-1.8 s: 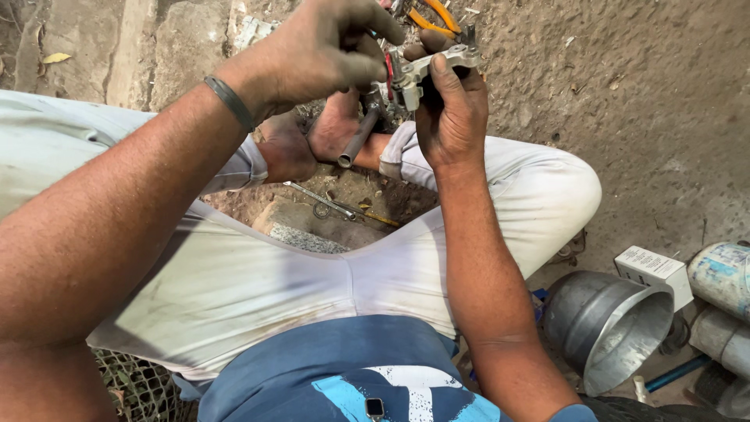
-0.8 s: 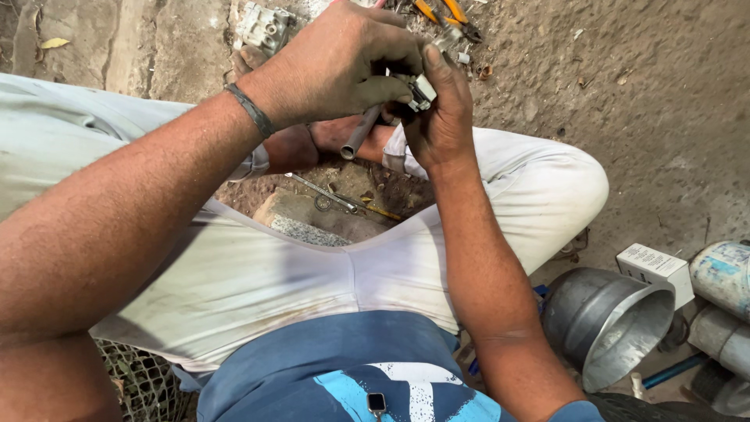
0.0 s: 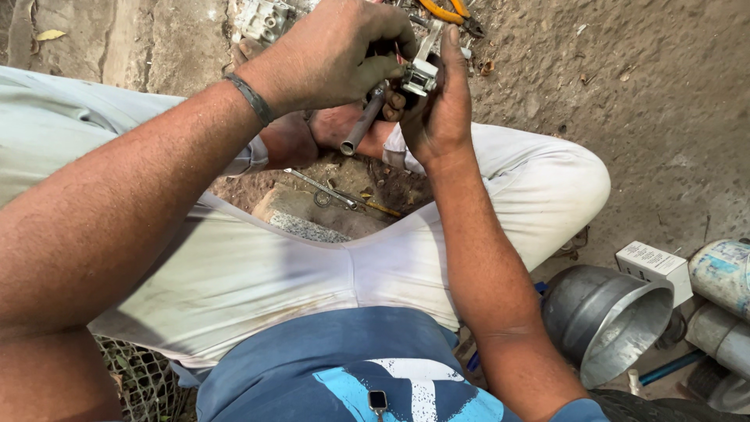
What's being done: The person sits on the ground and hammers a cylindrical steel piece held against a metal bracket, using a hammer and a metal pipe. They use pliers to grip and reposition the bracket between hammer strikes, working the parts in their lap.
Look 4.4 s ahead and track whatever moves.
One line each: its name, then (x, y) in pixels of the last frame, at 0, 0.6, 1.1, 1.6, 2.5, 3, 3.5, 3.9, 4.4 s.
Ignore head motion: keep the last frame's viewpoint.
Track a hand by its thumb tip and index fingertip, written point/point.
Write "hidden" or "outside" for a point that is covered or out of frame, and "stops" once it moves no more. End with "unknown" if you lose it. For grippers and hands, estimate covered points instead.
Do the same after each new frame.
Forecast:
grey metal bracket with pins: (424, 61) (423, 55) (390, 56) (388, 38) (424, 25) (406, 15) outside outside (420, 21)
red-backed brake pad: (397, 59) (396, 48) hidden hidden (399, 75) (395, 68) (390, 58) (384, 64) (371, 101)
left hand: (402, 65)/(404, 51) (402, 56)/(404, 43) (392, 26)/(387, 13) outside (411, 53)/outside (399, 52)/outside (404, 41)/outside (417, 41)/outside (425, 59)/(409, 1)
right hand: (454, 35)/(411, 29) (456, 34)/(412, 40) (401, 72)/(398, 38) (433, 63)/(417, 33) (428, 58)/(446, 5) (420, 58)/(418, 13) (428, 49)/(415, 29) (415, 56)/(400, 39) (385, 86)/(379, 61)

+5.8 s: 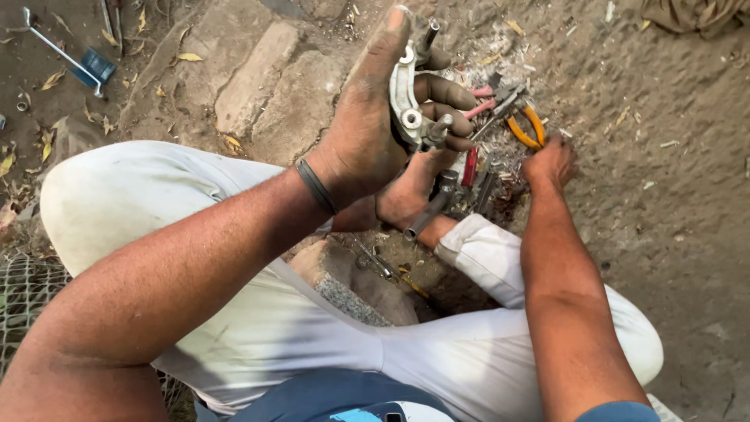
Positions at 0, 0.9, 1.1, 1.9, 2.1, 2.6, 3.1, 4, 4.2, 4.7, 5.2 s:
grey metal bracket with pins: (407, 91) (420, 35) (404, 27) (401, 62) (405, 65) (410, 48) outside (376, 22) (384, 24) (405, 66) (420, 82)
yellow-handled pliers: (531, 131) (533, 115) (580, 104) (416, 160) (418, 160) (402, 178) (426, 226) (448, 163) (438, 168) (422, 171) (424, 169)
left hand: (388, 21)/(439, 68) outside outside outside outside outside/(442, 1) outside outside outside outside/(440, 15) (438, 13)/(462, 24)
right hand: (526, 156)/(551, 132) (523, 123)/(509, 128) (582, 136)/(552, 114) (401, 205)/(400, 180) (404, 201)/(405, 180) (411, 213)/(386, 216) (431, 250)/(404, 250) (427, 215)/(417, 182) (417, 218)/(406, 186) (399, 220)/(399, 193) (403, 225)/(398, 195)

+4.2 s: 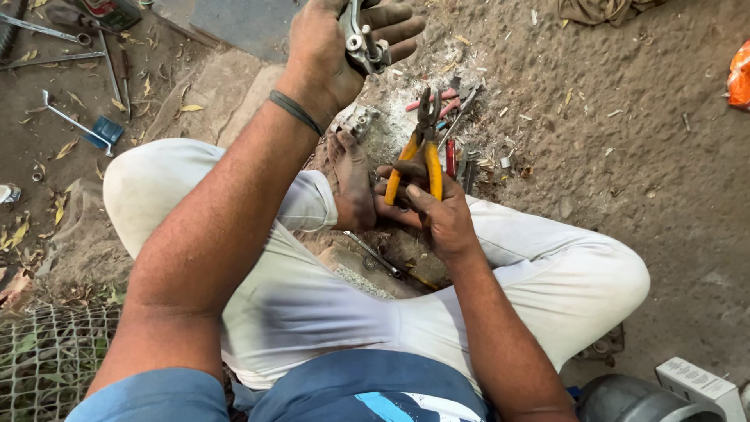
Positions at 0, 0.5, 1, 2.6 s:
grey metal bracket with pins: (357, 33) (379, 62) (393, 62) hidden
yellow-handled pliers: (421, 143) (408, 153) (409, 151) (392, 159)
left hand: outside (374, 3)/(399, 20) (397, 5)/(416, 15) (406, 66)/(404, 53)
right hand: (411, 187)/(397, 164) (397, 197)/(392, 175) (400, 200)/(391, 177) (413, 190)/(438, 170)

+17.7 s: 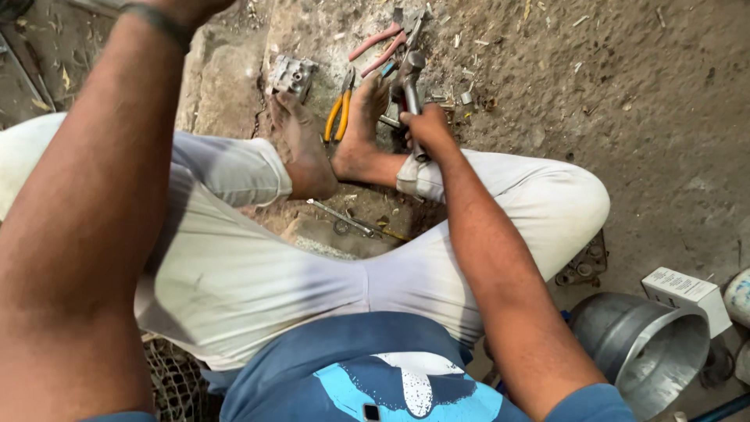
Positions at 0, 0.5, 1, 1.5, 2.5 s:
grey metal bracket with pins: hidden hidden (276, 6) (246, 4) (271, 11)
hammer with steel pipe handle: (412, 103) (392, 115) (369, 120) stops
right hand: (396, 108)/(407, 113) (397, 118)/(405, 121) (361, 77)/(373, 67) (365, 33)/(383, 34) (372, 32)/(383, 37)

